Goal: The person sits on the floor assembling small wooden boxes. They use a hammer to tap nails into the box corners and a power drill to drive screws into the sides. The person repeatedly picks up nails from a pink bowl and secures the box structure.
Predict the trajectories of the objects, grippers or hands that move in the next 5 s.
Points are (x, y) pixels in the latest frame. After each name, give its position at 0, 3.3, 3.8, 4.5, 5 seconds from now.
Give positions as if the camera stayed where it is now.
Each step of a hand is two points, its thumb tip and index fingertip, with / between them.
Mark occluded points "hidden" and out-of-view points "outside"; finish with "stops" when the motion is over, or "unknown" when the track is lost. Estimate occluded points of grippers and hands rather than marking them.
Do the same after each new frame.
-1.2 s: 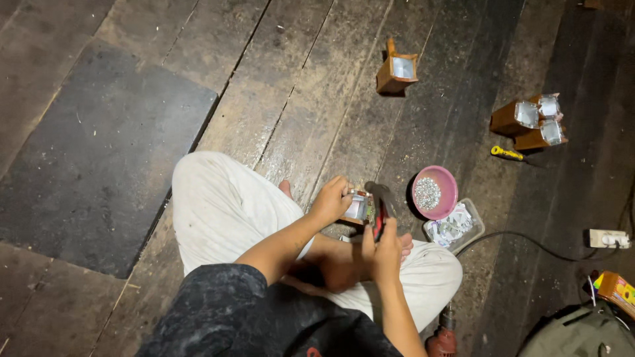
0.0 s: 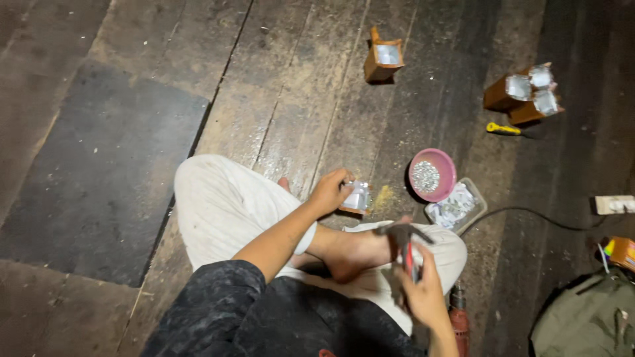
claw hammer with red and black handle: (409, 258) hidden hidden (378, 290) (378, 290)
small metal strip: hidden hidden hidden (418, 249) (371, 187)
left hand: (350, 188)/(349, 182) (365, 197)/(369, 177) (357, 183)/(359, 179) (362, 179)/(375, 165) (363, 181)/(374, 172)

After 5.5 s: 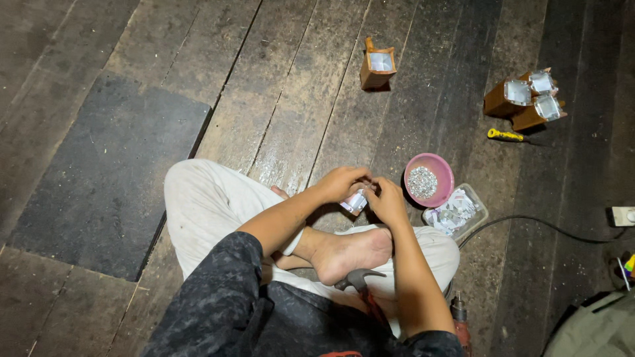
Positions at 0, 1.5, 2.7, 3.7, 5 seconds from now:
small metal strip: (365, 185) (386, 180) (350, 189) (350, 187) (350, 194)
left hand: (363, 187)/(371, 178) (335, 188)/(342, 175) (345, 189)/(348, 184) (353, 190)/(358, 179) (353, 192)/(352, 189)
right hand: (364, 192)/(370, 182) (389, 187)/(390, 187) (356, 194)/(356, 187) (354, 193)/(357, 190) unknown

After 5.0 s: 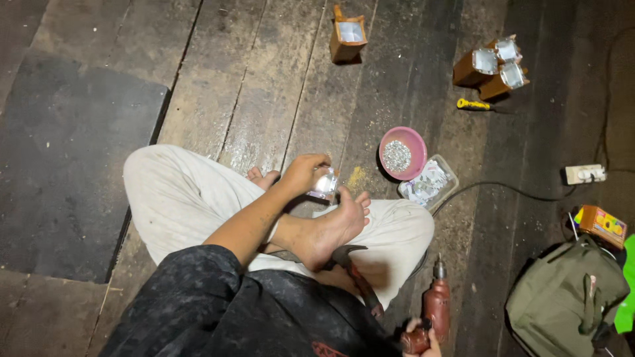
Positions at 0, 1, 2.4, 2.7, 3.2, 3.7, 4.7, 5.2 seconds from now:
dark red power drill: hidden (394, 185) (378, 173) (379, 173) (378, 173) (374, 174) (364, 169) (362, 169)

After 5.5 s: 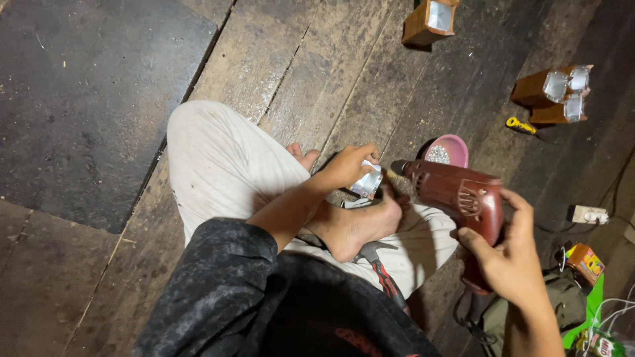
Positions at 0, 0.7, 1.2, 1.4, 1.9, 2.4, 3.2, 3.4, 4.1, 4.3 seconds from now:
dark red power drill: (454, 193) (434, 186) (432, 186) (431, 186) (430, 186) (429, 185) (427, 182) (426, 182) (482, 221) (528, 294)
right hand: (463, 234)/(498, 192) (445, 225)/(476, 187) (444, 224)/(472, 186) (444, 224)/(472, 186) (443, 224)/(471, 186) (440, 224)/(469, 186) (437, 219)/(464, 180) (435, 220)/(462, 182) (488, 259)/(533, 227) (521, 325)/(537, 306)

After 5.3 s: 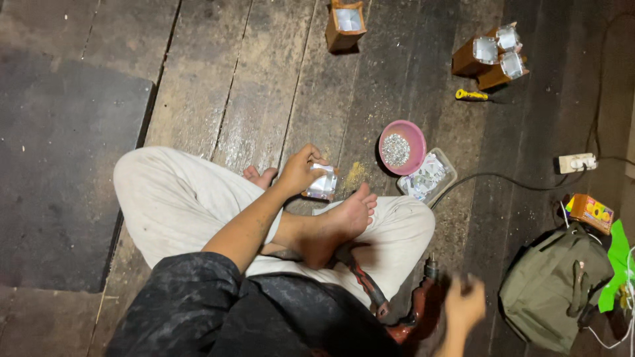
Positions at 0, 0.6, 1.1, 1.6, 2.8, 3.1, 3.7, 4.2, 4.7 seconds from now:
claw hammer with red and black handle: (361, 278) (361, 278) (361, 278) (361, 278) (361, 278) (361, 278) (361, 275) (369, 202) (348, 193)
right hand: (453, 278)/(465, 279) (391, 157)/(390, 150) (401, 150)/(404, 147) (372, 159)/(369, 154) (332, 169)/(333, 162) (336, 168)/(337, 163) (356, 288)/(361, 285) (354, 219)/(370, 200) (342, 205)/(351, 186)

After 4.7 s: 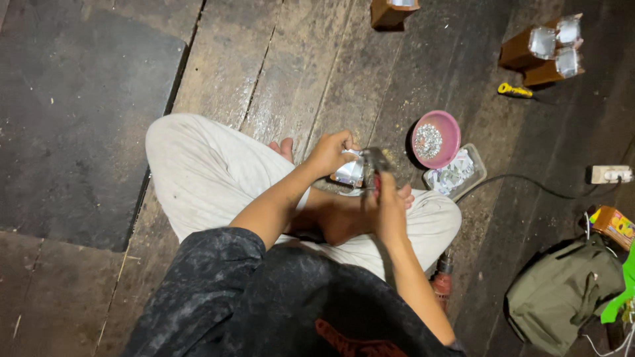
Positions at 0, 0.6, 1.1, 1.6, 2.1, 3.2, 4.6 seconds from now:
claw hammer with red and black handle: (377, 180) (377, 182) (382, 179) (380, 173) (392, 188) (378, 260) (378, 260)
right hand: (371, 192)/(382, 174) (371, 195)/(380, 174) (374, 194)/(386, 175) (375, 191)/(383, 171) (383, 200)/(394, 181) (414, 146)/(415, 142) (353, 150)/(351, 145)

